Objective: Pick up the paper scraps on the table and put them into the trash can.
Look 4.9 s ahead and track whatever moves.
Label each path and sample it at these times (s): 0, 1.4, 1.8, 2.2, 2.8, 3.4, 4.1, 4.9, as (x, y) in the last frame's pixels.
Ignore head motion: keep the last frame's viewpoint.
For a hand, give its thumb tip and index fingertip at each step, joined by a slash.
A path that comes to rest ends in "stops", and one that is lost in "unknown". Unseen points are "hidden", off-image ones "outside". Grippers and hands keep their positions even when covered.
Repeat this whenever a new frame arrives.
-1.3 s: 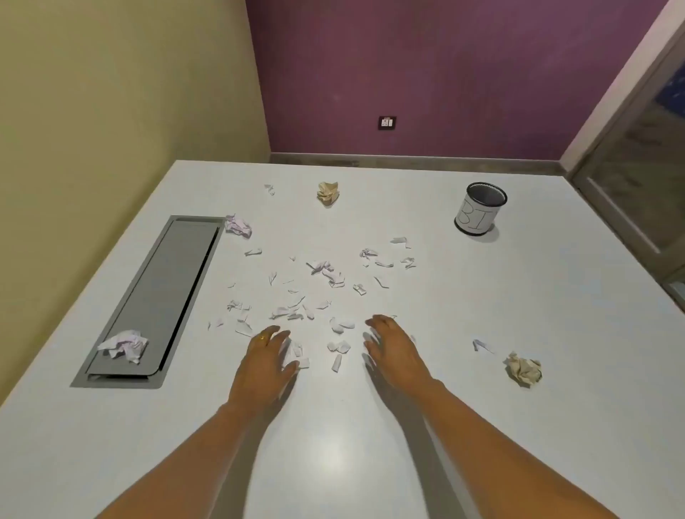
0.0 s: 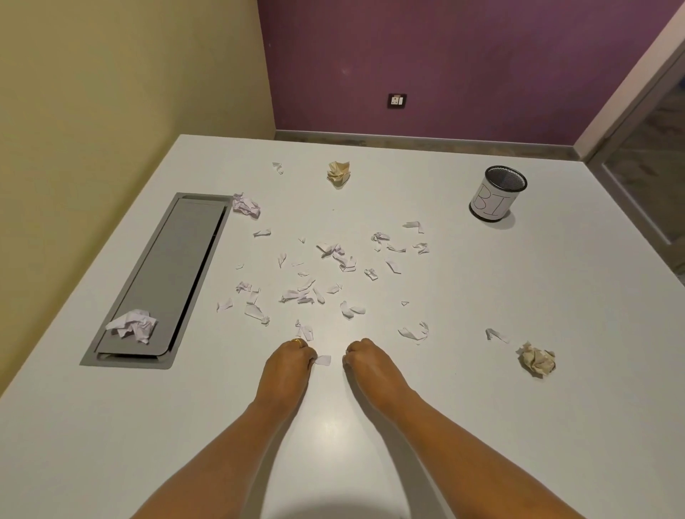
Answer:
small flat white paper scrap: (321, 361) (490, 169) (501, 166) hidden hidden hidden hidden hidden
bunch of white paper scraps: (351, 310) hidden hidden hidden hidden (379, 308) (399, 306) hidden
left hand: (309, 353)/(312, 355) (476, 165)/(478, 167) (482, 170)/(486, 172) (481, 173)/(487, 166) (446, 239)/(451, 234) (379, 304)/(384, 299) (400, 305)/(406, 297) (373, 305)/(378, 309)
right hand: (367, 363)/(353, 365) (522, 176)/(516, 168) (515, 176)/(522, 159) (523, 179)/(522, 169) (512, 259)/(501, 255) (462, 335)/(487, 318) (408, 338)/(401, 319) (423, 338)/(410, 334)

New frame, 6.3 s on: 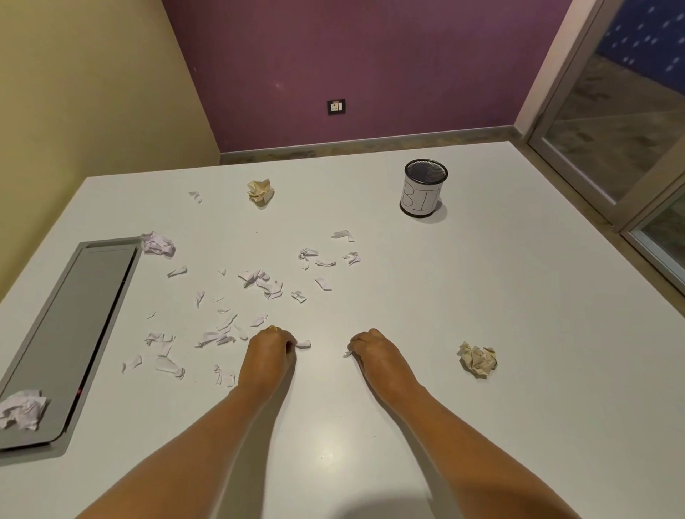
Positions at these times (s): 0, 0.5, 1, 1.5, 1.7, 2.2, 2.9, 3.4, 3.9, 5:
bunch of white paper scraps: (302, 345) (338, 303) (385, 226) (425, 160) (425, 166) hidden hidden hidden hidden hidden
bunch of curled white paper scraps: (348, 352) (380, 300) (418, 192) (432, 162) (435, 161) hidden hidden hidden hidden hidden
small crumpled white paper scraps: (352, 257) (352, 257) hidden hidden hidden hidden (353, 254) (351, 252) (413, 166) hidden
bent white paper scraps: (342, 234) (342, 234) (342, 234) (342, 234) (342, 234) (342, 234) (342, 234) (342, 234) (342, 234) (332, 250)
left hand: (284, 340)/(293, 339) (323, 302)/(329, 300) (381, 188)/(387, 191) (412, 159)/(415, 162) (412, 162)/(421, 161) (393, 208)/(400, 201) (312, 267)/(294, 259) (309, 272)/(292, 259) stops
right hand: (356, 348)/(351, 350) (396, 298)/(384, 296) (430, 193)/(419, 188) (441, 165)/(433, 158) (434, 162)/(431, 152) (431, 174)/(423, 170) (354, 260)/(351, 248) (358, 252)/(351, 254) (428, 172)/(420, 176) (327, 247)/(333, 235)

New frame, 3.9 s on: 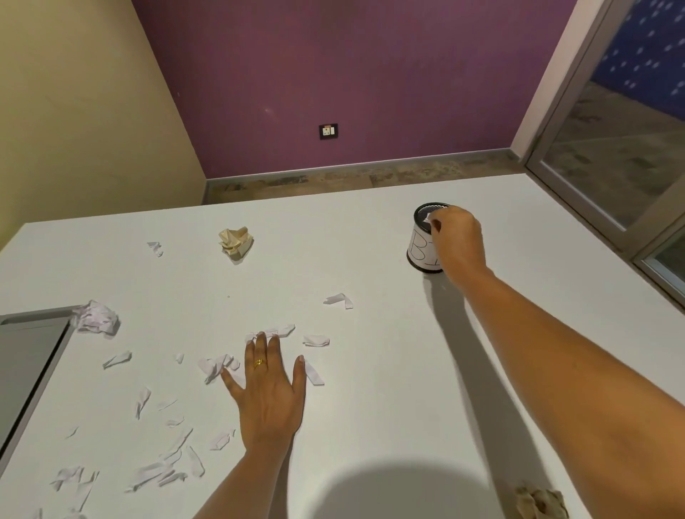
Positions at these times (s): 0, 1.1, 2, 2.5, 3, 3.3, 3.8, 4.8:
bent white paper scraps: (339, 300) (325, 321) (328, 333) (414, 228) hidden hidden hidden hidden
bunch of white paper scraps: (275, 332) (275, 332) (275, 332) (275, 332) (275, 332) (275, 332) (275, 332) (290, 329)
left hand: (295, 356)/(271, 335) (293, 358)/(272, 336) (293, 359)/(272, 337) (294, 359)/(275, 338) (298, 360)/(276, 338) (295, 361)/(277, 340) (288, 363)/(277, 338) (294, 334)/(286, 309)
right hand: (446, 223)/(435, 227) (318, 319)/(326, 299) (344, 332)/(339, 335) (432, 233)/(420, 228) (447, 219)/(440, 213) (447, 219)/(435, 211) (374, 326)/(371, 311) (367, 338)/(369, 321)

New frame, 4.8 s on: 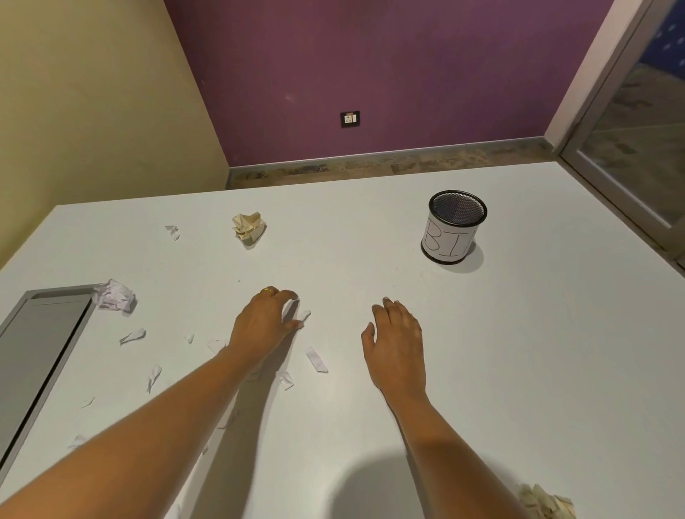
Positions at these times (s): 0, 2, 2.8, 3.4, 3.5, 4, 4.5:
bunch of white paper scraps: (296, 315) (448, 202) hidden hidden hidden hidden hidden
white paper strip scraps: (317, 361) hidden (313, 359) (321, 367) (319, 371) (351, 321) (452, 206)
left hand: (301, 321)/(294, 296) (447, 204)/(446, 194) (269, 357)/(305, 349) (319, 367)/(331, 360) (315, 375)/(320, 366) (352, 311)/(362, 305) (446, 198)/(449, 199)

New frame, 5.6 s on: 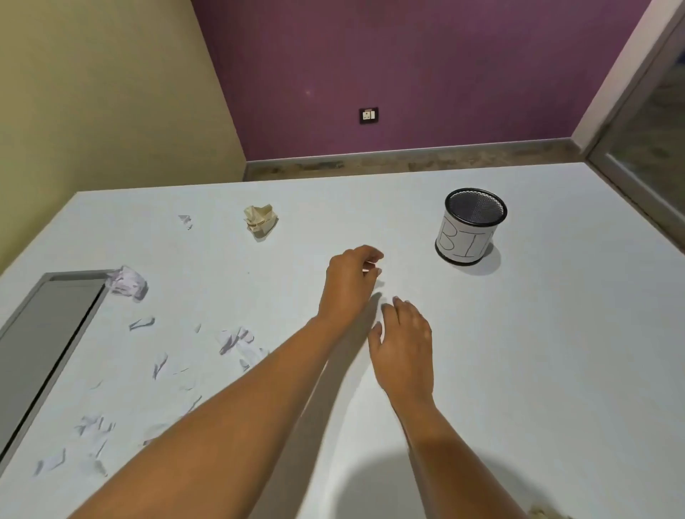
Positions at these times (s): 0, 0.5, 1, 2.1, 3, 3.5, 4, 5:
bunch of crumpled white paper scraps: (237, 339) (237, 339) (235, 345) (439, 231) hidden hidden hidden hidden
left hand: (373, 267)/(378, 255) (223, 335)/(241, 315) (230, 339)/(250, 326) (423, 228)/(434, 231) (463, 192)/(481, 180) (421, 213)/(438, 203) (305, 322)/(314, 313) outside/(43, 511)

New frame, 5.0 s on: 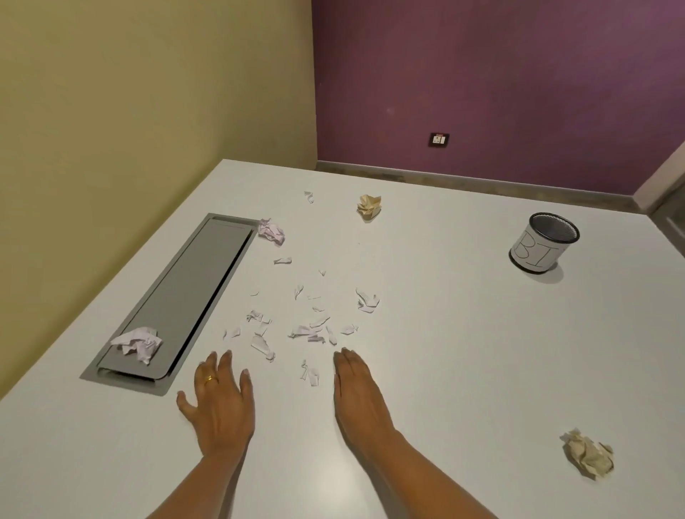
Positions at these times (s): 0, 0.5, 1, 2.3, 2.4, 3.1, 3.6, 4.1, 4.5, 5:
left hand: (243, 380)/(228, 361) (245, 376)/(229, 356) (245, 374)/(228, 354) (242, 374)/(224, 357) (242, 374)/(225, 357) (249, 370)/(226, 357) (243, 374)/(225, 359) (244, 374)/(226, 355) (245, 374)/(227, 355) (314, 361)/(309, 340)
right hand: (342, 381)/(341, 349) (310, 435)/(298, 400) (350, 376)/(348, 389) (545, 240)/(545, 237) (545, 247)/(548, 237) (481, 245)/(476, 232) (302, 350)/(284, 338) (278, 371)/(260, 346) (301, 378)/(283, 383) (367, 373)/(354, 373)

